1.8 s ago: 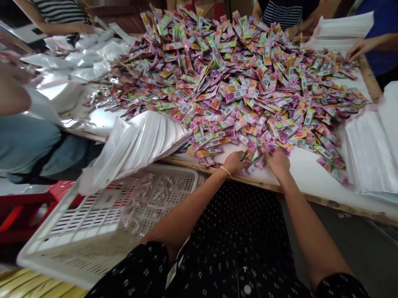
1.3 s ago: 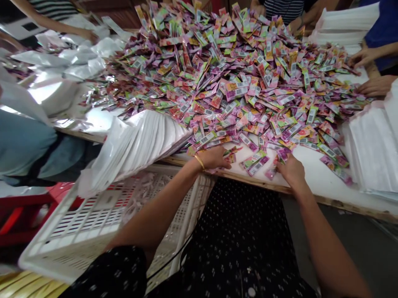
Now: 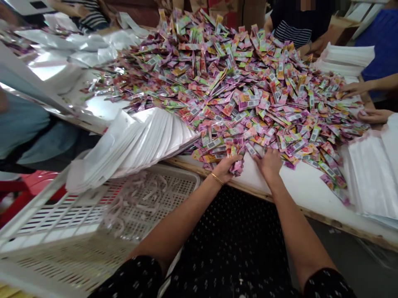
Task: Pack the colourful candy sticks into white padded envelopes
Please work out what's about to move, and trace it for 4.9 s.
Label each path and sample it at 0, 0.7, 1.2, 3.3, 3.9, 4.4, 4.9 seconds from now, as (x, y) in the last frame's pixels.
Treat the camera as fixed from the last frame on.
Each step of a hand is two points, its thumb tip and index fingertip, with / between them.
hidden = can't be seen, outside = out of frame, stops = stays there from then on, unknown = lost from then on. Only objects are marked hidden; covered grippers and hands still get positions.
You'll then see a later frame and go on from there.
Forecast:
bunch of colourful candy sticks: hidden (237, 161) (242, 163) (248, 159) (256, 137) (256, 155) (266, 144)
white padded envelope: hidden hidden hidden (266, 210) (258, 210) (262, 209) (261, 179)
right hand: (257, 154)/(266, 150) (290, 181)/(285, 178) (286, 185)/(284, 179) (254, 177)/(252, 173) (249, 180)/(244, 181) (262, 158)/(267, 153) (274, 133)/(264, 138)

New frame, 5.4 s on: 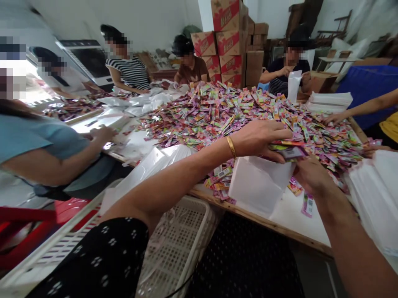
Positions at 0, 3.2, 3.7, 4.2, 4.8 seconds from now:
white padded envelope: (261, 182) hidden hidden hidden (339, 193)
left hand: (291, 147)/(286, 143) (246, 183)/(254, 166) (235, 134)/(235, 123) (261, 171)/(275, 162) (260, 153)/(261, 147)

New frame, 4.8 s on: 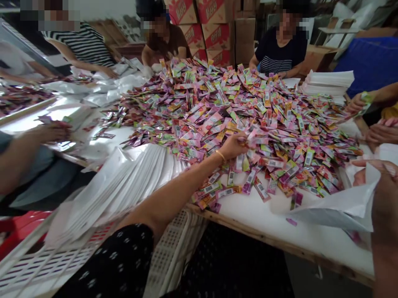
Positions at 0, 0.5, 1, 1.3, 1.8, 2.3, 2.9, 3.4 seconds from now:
white padded envelope: (339, 205) (309, 174) (294, 177) stops
left hand: (247, 150)/(249, 144) (222, 173)/(224, 170) (238, 195)/(233, 175) (219, 193)/(225, 171) (234, 180)/(226, 175) (240, 185)/(236, 187) (258, 193)/(254, 190) (256, 182)/(256, 187)
right hand: (370, 161)/(356, 164) (335, 138)/(337, 148) (265, 175)/(263, 174) (243, 194)/(245, 191) (236, 181)/(244, 174) (248, 193)/(246, 189) (255, 192)/(253, 185) (252, 195)/(252, 184)

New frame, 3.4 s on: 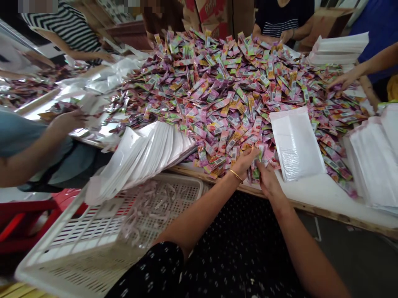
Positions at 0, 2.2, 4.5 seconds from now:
bunch of colourful candy sticks: (257, 161) (243, 157) (236, 146)
left hand: (259, 149)/(260, 153) (245, 163)/(242, 165) (249, 150)/(246, 151)
right hand: (256, 159)/(256, 152) (254, 166)/(259, 161) (280, 135)/(277, 125)

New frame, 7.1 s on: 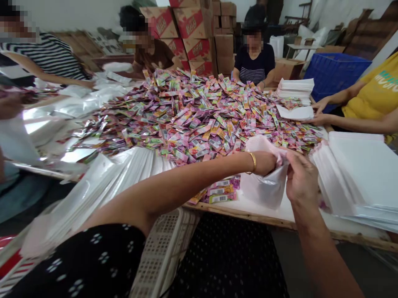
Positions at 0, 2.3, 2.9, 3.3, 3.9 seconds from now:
white padded envelope: (264, 175) (253, 197) (258, 202) (272, 217) (270, 215)
thin white peel-off strip: hidden hidden hidden (219, 230) (199, 249)
right hand: (290, 150)/(287, 150) (252, 232)/(253, 246) (255, 241)/(257, 248) (293, 255)/(299, 269) (295, 247)/(278, 239)

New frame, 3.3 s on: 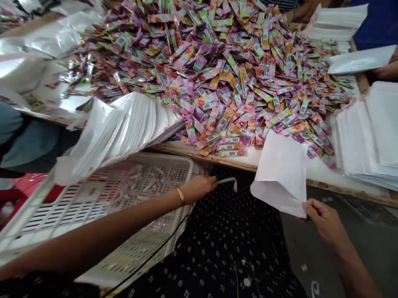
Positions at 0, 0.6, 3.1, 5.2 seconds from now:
stack of white padded envelopes: (119, 132) (119, 132) (112, 130) outside
thin white peel-off strip: (228, 181) (216, 188) stops
left hand: (216, 185)/(213, 193) (260, 185)/(271, 186) (101, 123)/(73, 115) outside
right hand: (300, 202)/(301, 213) (299, 198)/(284, 191) unknown

